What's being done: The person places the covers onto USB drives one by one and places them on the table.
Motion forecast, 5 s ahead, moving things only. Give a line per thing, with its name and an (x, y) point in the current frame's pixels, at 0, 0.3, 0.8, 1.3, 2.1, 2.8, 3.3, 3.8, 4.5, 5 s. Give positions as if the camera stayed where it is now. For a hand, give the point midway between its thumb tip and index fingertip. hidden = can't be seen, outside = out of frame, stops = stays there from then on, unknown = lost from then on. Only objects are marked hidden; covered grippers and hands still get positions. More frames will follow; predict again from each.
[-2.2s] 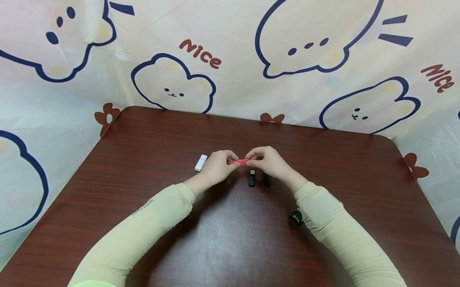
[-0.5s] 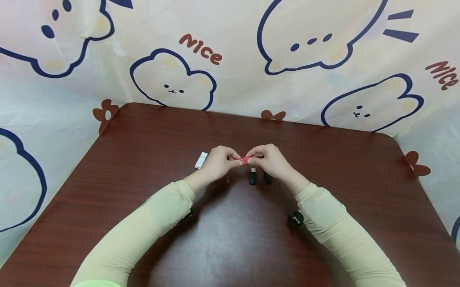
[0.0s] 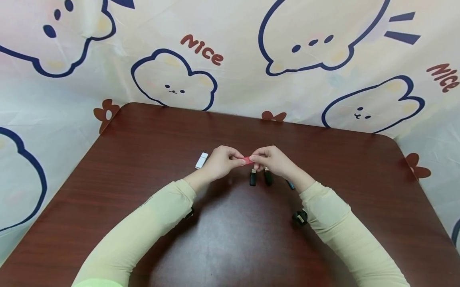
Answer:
red USB drive: (243, 159) (244, 162) (244, 161) (240, 162) (240, 161) (234, 163) (235, 166) (235, 165) hidden hidden
red USB cap: (249, 159) (248, 162) (248, 161) (248, 161) (247, 157) (237, 158) (236, 161) hidden hidden hidden
left hand: (241, 163) (241, 165) (241, 164) (240, 164) (237, 162) (228, 162) (228, 166) stops
right hand: (246, 161) (244, 163) (243, 162) (245, 161) (244, 156) (249, 152) (251, 153) (252, 153) stops

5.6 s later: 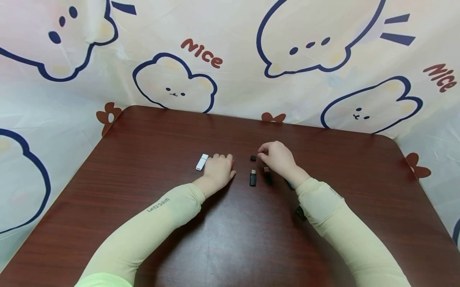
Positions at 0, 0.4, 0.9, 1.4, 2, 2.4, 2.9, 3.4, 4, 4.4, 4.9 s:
black USB drive: (253, 179) (253, 179) (253, 179) (253, 179) (253, 179) (254, 176) (254, 175) (253, 172) (247, 163) (246, 160) (247, 158)
black USB cap: (253, 159) (253, 159) (253, 157) (254, 155) (261, 149) (263, 150) (264, 149) (265, 148) (263, 150) (262, 153) (260, 155)
left hand: (227, 168) (226, 168) (224, 170) (226, 171) (240, 175) (248, 178) (246, 179) (245, 174) (243, 166) (241, 162) (242, 158)
right hand: (253, 155) (250, 154) (247, 158) (248, 155) (254, 150) (256, 150) (258, 150) (259, 147) (258, 149) (257, 154) (255, 154)

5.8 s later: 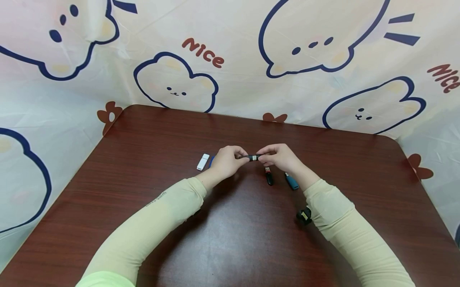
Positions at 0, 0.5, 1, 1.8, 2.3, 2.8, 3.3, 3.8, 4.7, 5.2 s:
black USB cap: (259, 156) (258, 157) (258, 157) (258, 158) (257, 159) (256, 158) (256, 158) (256, 159) (255, 161) (250, 161)

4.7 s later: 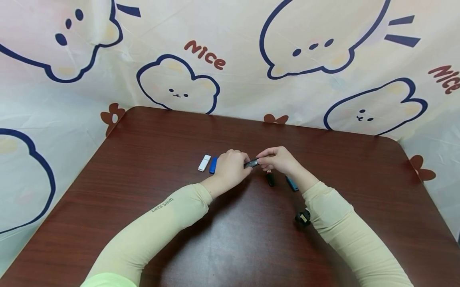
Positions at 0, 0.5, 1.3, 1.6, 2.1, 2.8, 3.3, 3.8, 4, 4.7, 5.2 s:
black USB cap: hidden hidden (269, 162) (269, 162) (269, 162) (269, 162) (269, 160) (269, 159) (269, 160) (279, 154) (279, 154)
left hand: (246, 166) (243, 166) (245, 173) (245, 173) (245, 172) (239, 172) (240, 173) (242, 175) (245, 177) (262, 179) (266, 178)
right hand: (253, 160) (258, 155) (264, 154) (269, 155) (269, 156) (266, 157) (263, 160) (263, 161) (263, 162) (272, 156) (272, 155)

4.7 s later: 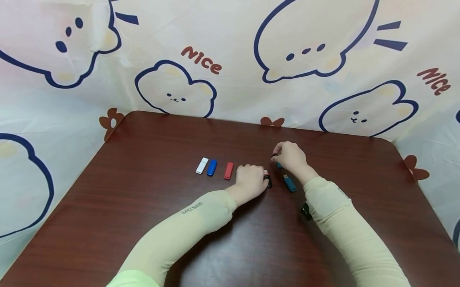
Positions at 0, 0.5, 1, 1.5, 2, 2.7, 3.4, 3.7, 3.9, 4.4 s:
black USB drive with red trim: (269, 180) (269, 174) (266, 172) (264, 170) (258, 165) stops
black USB cap: (275, 155) (275, 155) (276, 154) (279, 153) (277, 156) (272, 159) (268, 161) stops
left hand: (259, 180) (262, 179) (260, 178) (255, 175) (252, 169) (252, 165) stops

